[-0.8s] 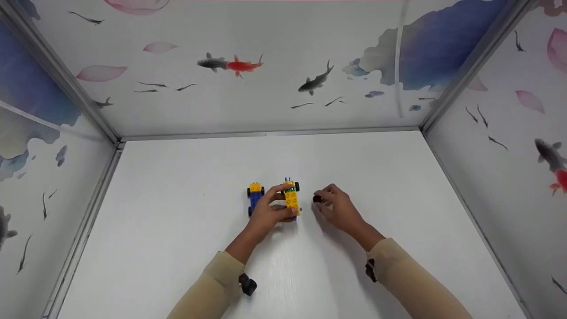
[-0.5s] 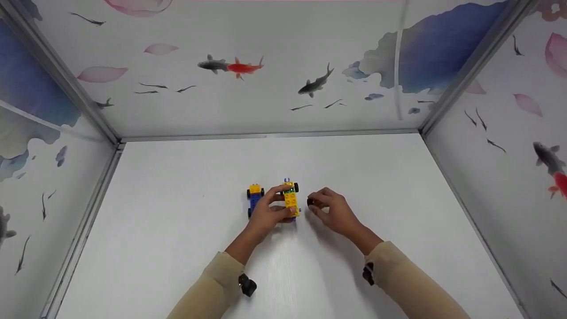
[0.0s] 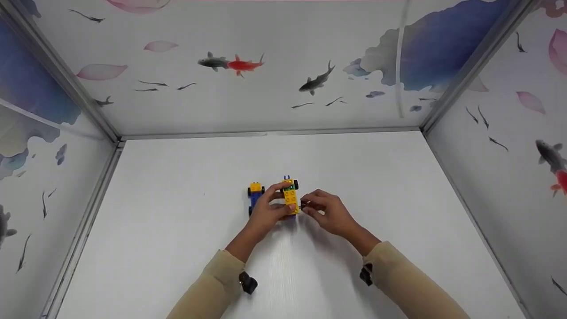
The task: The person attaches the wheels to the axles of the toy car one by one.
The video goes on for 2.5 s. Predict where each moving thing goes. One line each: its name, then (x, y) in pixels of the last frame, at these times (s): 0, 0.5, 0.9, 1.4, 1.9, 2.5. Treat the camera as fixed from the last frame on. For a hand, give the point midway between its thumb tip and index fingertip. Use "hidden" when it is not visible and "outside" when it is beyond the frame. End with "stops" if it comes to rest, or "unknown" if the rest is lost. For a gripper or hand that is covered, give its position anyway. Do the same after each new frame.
right hand: (305, 207) (305, 207) (303, 207) (302, 205) (301, 203) (296, 198)

